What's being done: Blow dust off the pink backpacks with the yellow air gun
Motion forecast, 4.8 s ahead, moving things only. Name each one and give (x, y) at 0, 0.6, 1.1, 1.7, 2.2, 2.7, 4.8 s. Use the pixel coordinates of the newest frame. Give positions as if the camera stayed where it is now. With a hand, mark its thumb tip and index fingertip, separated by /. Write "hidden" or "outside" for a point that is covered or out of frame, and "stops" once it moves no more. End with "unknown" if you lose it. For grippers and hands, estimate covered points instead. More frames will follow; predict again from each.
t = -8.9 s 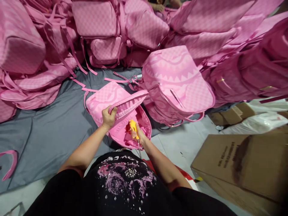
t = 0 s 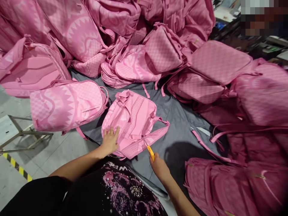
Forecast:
yellow air gun: (151, 152) (157, 119) (143, 128) (189, 144) (189, 161) (145, 179) (129, 174)
pink shark-print backpack: (130, 123) (133, 123) (132, 123) (132, 123) (136, 126) (137, 125) (144, 124)
left hand: (115, 143)/(117, 127) (110, 116)/(115, 125) (118, 124)/(117, 120) (127, 144)/(130, 138) (139, 153)/(139, 142) (115, 121)/(116, 123) (130, 136)/(131, 131)
right hand: (150, 157)/(151, 158) (151, 123)/(150, 128) (142, 125)/(143, 128) (178, 149)/(180, 160) (185, 164)/(182, 165) (144, 182)/(144, 183) (128, 179)/(129, 181)

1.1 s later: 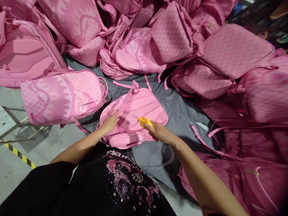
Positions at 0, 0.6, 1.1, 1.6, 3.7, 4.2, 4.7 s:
yellow air gun: (144, 122) (190, 140) (189, 156) (143, 170) (128, 165) (133, 172) (140, 181)
pink shark-print backpack: (133, 117) (132, 116) (137, 119) (138, 119) (145, 118) (148, 117) (160, 125)
left hand: (118, 117)/(117, 113) (127, 137)/(129, 132) (138, 146)/(139, 135) (115, 114)/(115, 116) (130, 130)/(131, 125) (139, 141)/(145, 139) (134, 155)/(130, 155)
right hand: (144, 120)/(144, 123) (179, 145)/(179, 154) (184, 159)/(181, 159) (142, 173)/(142, 173) (126, 170)/(128, 171) (132, 174)/(131, 173) (137, 183)/(136, 178)

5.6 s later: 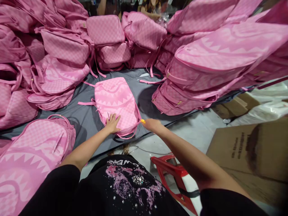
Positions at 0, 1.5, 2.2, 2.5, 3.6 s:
yellow air gun: (143, 122) hidden (146, 124) (149, 128) (155, 127)
pink shark-print backpack: (116, 105) (121, 112) (118, 113) (118, 109) (118, 109)
left hand: (120, 130)/(120, 116) (120, 98)/(118, 101) (120, 99)/(118, 104) (123, 99)/(120, 103) (123, 99)/(120, 102)

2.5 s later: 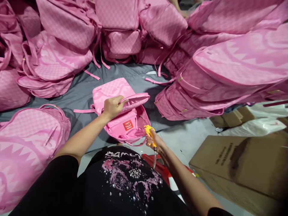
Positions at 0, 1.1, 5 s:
yellow air gun: (149, 132) (156, 133) hidden
pink shark-print backpack: (120, 109) (119, 109) (137, 115)
right hand: (149, 127)/(145, 132) (153, 130)/(156, 137) unknown

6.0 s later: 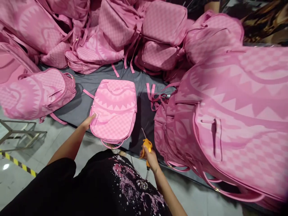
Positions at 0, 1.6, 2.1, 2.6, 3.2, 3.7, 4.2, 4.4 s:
yellow air gun: (147, 147) hidden (168, 189) (150, 164) (102, 120) (104, 113) (99, 112) (99, 109)
pink shark-print backpack: (114, 110) hidden hidden outside hidden hidden hidden hidden
pink shark-print backpack: (37, 94) (37, 94) (37, 94) (37, 94) (31, 92) (28, 54) (77, 83) (88, 89)
left hand: (96, 114)/(99, 116) (262, 33)/(270, 50) outside/(287, 94) (186, 120)/(189, 103) (62, 100)/(59, 91) (15, 46)/(23, 52) (82, 105)/(86, 101) (88, 99)/(80, 87)
right hand: (143, 144)/(142, 149) outside (165, 187)/(160, 178) (145, 160)/(144, 153) (93, 117)/(103, 118) (99, 109)/(103, 113) (99, 114)/(101, 115) (97, 109)/(98, 114)

